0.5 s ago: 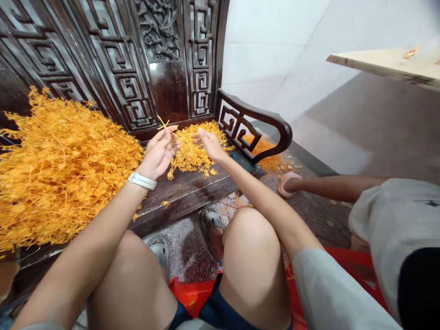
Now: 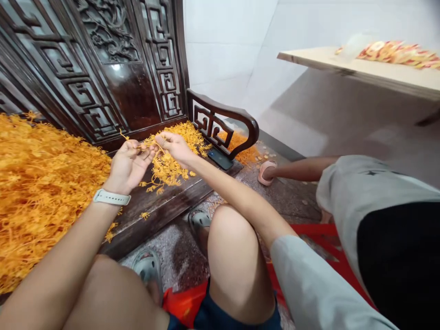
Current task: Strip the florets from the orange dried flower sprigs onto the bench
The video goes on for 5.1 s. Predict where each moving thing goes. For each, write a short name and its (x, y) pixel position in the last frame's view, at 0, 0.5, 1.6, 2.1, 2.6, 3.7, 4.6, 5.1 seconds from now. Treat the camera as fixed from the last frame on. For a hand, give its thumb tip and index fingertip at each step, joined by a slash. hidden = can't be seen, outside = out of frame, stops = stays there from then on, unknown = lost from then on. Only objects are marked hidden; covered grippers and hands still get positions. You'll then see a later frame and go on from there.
orange flower sprig: (155, 156) (159, 160) (134, 139) (126, 147) (122, 152) (109, 148) (120, 166) (145, 166)
left hand: (143, 146)/(134, 148) (152, 141)/(140, 148) (122, 131)/(114, 127) (144, 145)/(138, 147) (117, 136)/(118, 143) (103, 136)/(100, 147) (128, 160)/(123, 168) (159, 166)/(151, 171)
right hand: (146, 134)/(155, 144) (154, 118)/(158, 133) (143, 140)/(154, 142) (144, 132)/(155, 136) (127, 149)/(120, 142) (153, 179)/(156, 175) (166, 149)/(167, 146) (150, 154)/(155, 164)

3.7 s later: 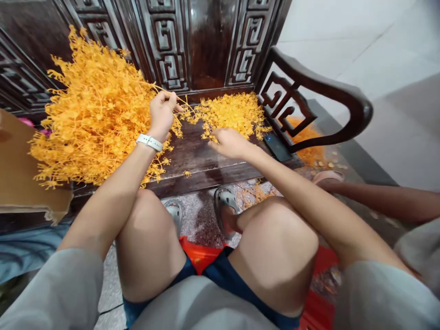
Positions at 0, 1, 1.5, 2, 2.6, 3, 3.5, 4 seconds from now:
orange flower sprig: (181, 103) (188, 124) (209, 131) (208, 120) (203, 125) (205, 120) (209, 126) (212, 132)
left hand: (181, 88)/(175, 100) (196, 119)/(190, 127) (222, 135)/(212, 137) (217, 117)/(215, 117) (215, 126)/(207, 129) (215, 119)/(209, 127) (217, 123)/(206, 133) (226, 115)/(215, 126)
right hand: (208, 147)/(210, 143) (230, 120)/(229, 117) (219, 120)/(217, 132) (216, 114)/(212, 125) (222, 108)/(231, 120) (237, 96)/(226, 113) (217, 114)/(227, 117) (215, 114)/(217, 114)

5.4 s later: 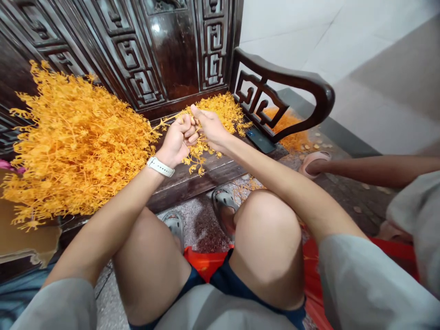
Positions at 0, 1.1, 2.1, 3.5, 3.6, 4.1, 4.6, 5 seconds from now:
orange flower sprig: (191, 136) (176, 127) (155, 134) (177, 124) (178, 124) (186, 134) (161, 130) (178, 129)
left hand: (194, 109)/(191, 124) (165, 99)/(174, 99) (127, 92)/(143, 90) (187, 130)/(178, 119) (187, 128)/(178, 117) (189, 115)/(183, 122) (158, 116)/(150, 126) (181, 126)/(176, 115)
right hand: (182, 97)/(196, 120) (208, 88)/(205, 99) (206, 89)/(204, 102) (176, 131)/(189, 133) (176, 130)/(189, 132) (178, 115)/(195, 125) (164, 79)/(170, 98) (202, 105)/(203, 122)

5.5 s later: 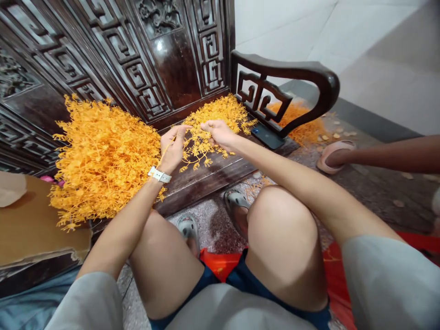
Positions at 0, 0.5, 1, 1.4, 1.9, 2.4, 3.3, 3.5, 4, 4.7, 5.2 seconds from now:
orange flower sprig: (192, 139) (194, 169) (202, 168) (208, 143) (202, 138) (179, 140) (203, 148) (195, 132) (172, 124) (181, 104) (194, 108)
left hand: (184, 124)/(192, 128) (217, 164)/(214, 159) (213, 154)/(210, 157) (207, 145)/(199, 125) (185, 113)/(187, 123) (154, 102)/(165, 113) (203, 114)/(200, 125) (189, 111)/(188, 116) (163, 100)/(165, 112) (188, 107)/(181, 101) (211, 118)/(201, 117)
right hand: (198, 121)/(203, 130) (210, 114)/(211, 122) (214, 106)/(221, 114) (230, 92)/(231, 105) (197, 101)/(196, 125) (188, 146)/(197, 140) unknown

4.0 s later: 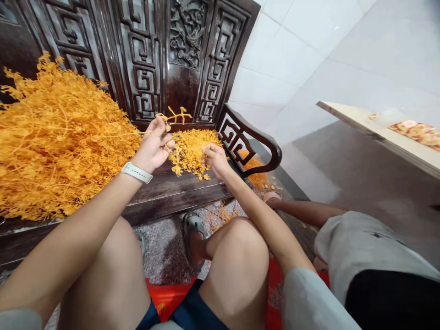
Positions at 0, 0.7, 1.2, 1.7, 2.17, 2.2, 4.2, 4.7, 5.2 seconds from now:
orange flower sprig: (172, 136) (186, 123) (194, 131) (189, 131) (191, 134) (192, 138) (159, 134) (168, 137) (161, 135)
left hand: (173, 114)/(170, 123) (190, 128)/(186, 121) (206, 144)/(196, 139) (197, 139)/(195, 142) (207, 141)/(201, 144) (210, 142)/(203, 145) (182, 126)/(187, 127) (192, 134)/(192, 139) (196, 138)/(193, 146)
right hand: (198, 147)/(205, 153) (202, 140)/(204, 139) (204, 130)/(203, 133) (209, 131)/(207, 135) (209, 126)/(209, 143) (210, 125)/(209, 141) (203, 135)/(200, 144) (194, 131)/(196, 140) unknown

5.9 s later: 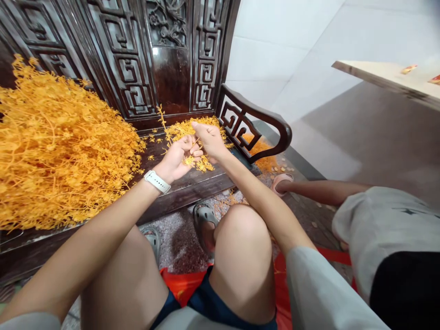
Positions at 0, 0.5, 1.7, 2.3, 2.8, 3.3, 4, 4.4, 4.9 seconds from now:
orange flower sprig: (172, 142) (165, 124) (158, 125) (208, 151) (195, 163) (186, 167) (185, 159) (173, 163) (140, 156)
left hand: (200, 145)/(191, 143) (189, 129)/(184, 127) (175, 130)/(171, 126) (208, 144)/(198, 153) (195, 129)/(186, 135) (187, 133)/(179, 134) (157, 110)/(156, 115) (136, 107)/(131, 111) (80, 111)/(71, 111)
right hand: (189, 116)/(199, 135) (217, 110)/(213, 120) unknown

